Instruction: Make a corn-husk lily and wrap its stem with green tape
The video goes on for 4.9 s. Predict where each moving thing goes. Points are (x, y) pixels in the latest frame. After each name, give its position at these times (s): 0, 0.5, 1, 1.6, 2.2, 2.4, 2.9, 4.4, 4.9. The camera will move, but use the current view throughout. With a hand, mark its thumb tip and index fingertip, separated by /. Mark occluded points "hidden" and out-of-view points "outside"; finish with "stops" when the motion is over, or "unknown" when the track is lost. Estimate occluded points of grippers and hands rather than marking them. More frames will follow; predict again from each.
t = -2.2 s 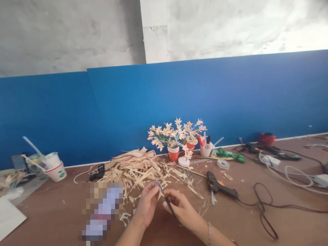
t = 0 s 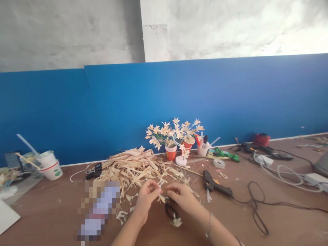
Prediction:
black-handled scissors: (169, 206) (169, 206) (169, 206) (169, 206) (169, 206) (169, 206) (169, 206) (165, 200) (166, 201)
corn-husk lily: (161, 197) (164, 203) (164, 202) (167, 206) (161, 202) (163, 195) (160, 189) (145, 177) hidden
left hand: (162, 189)/(157, 188) (169, 195)/(163, 191) (166, 193)/(168, 199) (169, 199)/(168, 201) (164, 195)/(162, 198) (162, 192)/(163, 195) (158, 185)/(159, 186) (147, 181)/(149, 176) (151, 189)/(154, 187)

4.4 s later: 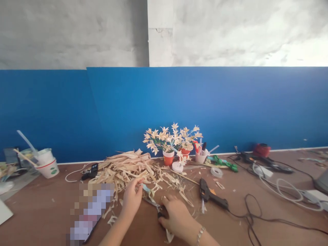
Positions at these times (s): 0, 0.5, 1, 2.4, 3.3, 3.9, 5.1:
black-handled scissors: (159, 208) (160, 201) stops
corn-husk lily: (140, 182) hidden hidden hidden hidden hidden (157, 197)
pale green tape piece: (146, 188) (148, 185) (151, 183) (150, 182) (154, 185) (154, 188) (155, 189)
left hand: (143, 185)/(145, 181) (146, 195)/(149, 192) (149, 195)/(154, 192) (148, 192)/(151, 188) (151, 194)/(154, 194) (154, 198)/(151, 209) (155, 200)/(157, 203)
right hand: (165, 219)/(163, 209) (168, 218)/(163, 212) (180, 189)/(177, 193) (185, 177)/(184, 177) (173, 173)/(173, 178) (184, 195)/(183, 196) (159, 196)/(161, 198)

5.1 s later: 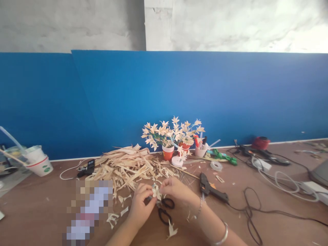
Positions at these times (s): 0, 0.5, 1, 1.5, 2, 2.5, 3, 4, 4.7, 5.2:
corn-husk lily: (156, 193) (145, 182) (145, 181) (146, 181) (146, 181) (146, 181) (146, 182) (149, 185) stops
pale green tape piece: (155, 187) (151, 190) (151, 188) (151, 189) (151, 190) (152, 188) (151, 192) (151, 195) stops
left hand: (154, 196)/(157, 199) (146, 185)/(148, 185) (147, 186)/(148, 186) (148, 186)/(149, 187) (148, 186)/(149, 187) (148, 186)/(150, 187) (149, 187)/(151, 188) (150, 187)/(152, 190) (153, 189)/(153, 194) (152, 187)/(153, 191)
right hand: (159, 192)/(161, 194) (155, 188)/(153, 189) (149, 194)/(150, 195) (149, 192)/(150, 195) (150, 191)/(149, 194) (149, 191)/(149, 197) (150, 190)/(149, 196) (155, 195)/(152, 191) (155, 189)/(156, 191) (154, 190)/(155, 192)

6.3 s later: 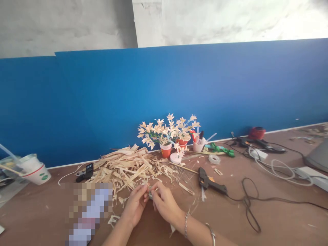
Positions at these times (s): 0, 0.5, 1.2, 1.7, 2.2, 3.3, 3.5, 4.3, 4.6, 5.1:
corn-husk lily: (146, 184) (147, 182) (145, 180) (146, 181) (136, 177) (139, 183) (133, 179) (128, 175) (139, 182) (144, 179)
pale green tape piece: (150, 195) (150, 194) (150, 187) (151, 183) (152, 180) (169, 176) (172, 176) (159, 181) stops
left hand: (148, 186)/(149, 185) (150, 186)/(149, 190) (147, 184)/(148, 185) (150, 184)/(150, 189) (140, 180)/(141, 181) (142, 187)/(145, 186) (137, 182)/(137, 182) (135, 181)/(134, 180) (146, 185)/(146, 183) (149, 185)/(148, 184)
right hand: (151, 189)/(151, 194) (150, 189)/(152, 195) (150, 188)/(151, 194) (150, 190)/(151, 195) (152, 193)/(151, 191) (159, 192)/(153, 183) (172, 177)/(168, 168) (173, 172)/(171, 174) (199, 173)/(197, 176) (220, 188)/(213, 180)

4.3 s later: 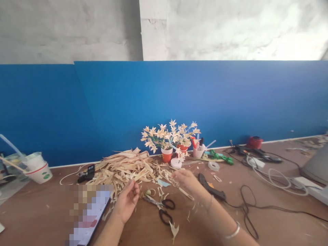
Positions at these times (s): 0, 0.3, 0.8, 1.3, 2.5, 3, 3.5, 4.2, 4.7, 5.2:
black hot glue gun: (209, 188) (207, 187) (205, 186) (196, 181) (168, 181) (167, 190) stops
corn-husk lily: (131, 177) (140, 184) (146, 182) (150, 186) (154, 187) (150, 185) stops
left hand: (137, 183)/(136, 183) (147, 188)/(147, 186) (150, 188)/(149, 187) (152, 190)/(151, 186) (155, 194)/(154, 195) (150, 191)/(149, 191) (150, 192)/(150, 192) stops
right hand: (174, 176)/(172, 179) (199, 179)/(197, 182) (220, 195)/(212, 187) (195, 187)/(191, 182) (161, 186)/(160, 180) (164, 197)/(165, 197) (162, 197)/(165, 198) stops

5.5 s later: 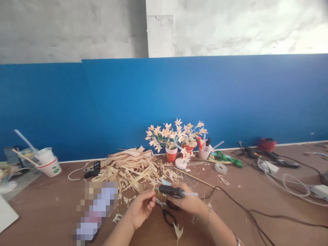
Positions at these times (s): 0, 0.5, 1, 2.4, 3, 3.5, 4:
black hot glue gun: (172, 191) (171, 193) (196, 180) (210, 188) stops
corn-husk lily: (154, 184) (161, 202) (156, 185) (151, 181) stops
pale green tape piece: (166, 182) (166, 182) (166, 182) (163, 175) (152, 184) stops
left hand: (154, 192)/(154, 193) (161, 201)/(158, 203) (157, 190)/(156, 193) (154, 187)/(152, 191) stops
right hand: (170, 198)/(169, 198) (169, 201)/(170, 203) (198, 190)/(193, 182) (167, 174)/(165, 176) (153, 182)/(156, 184) (151, 183)/(155, 186) (154, 182)/(156, 183)

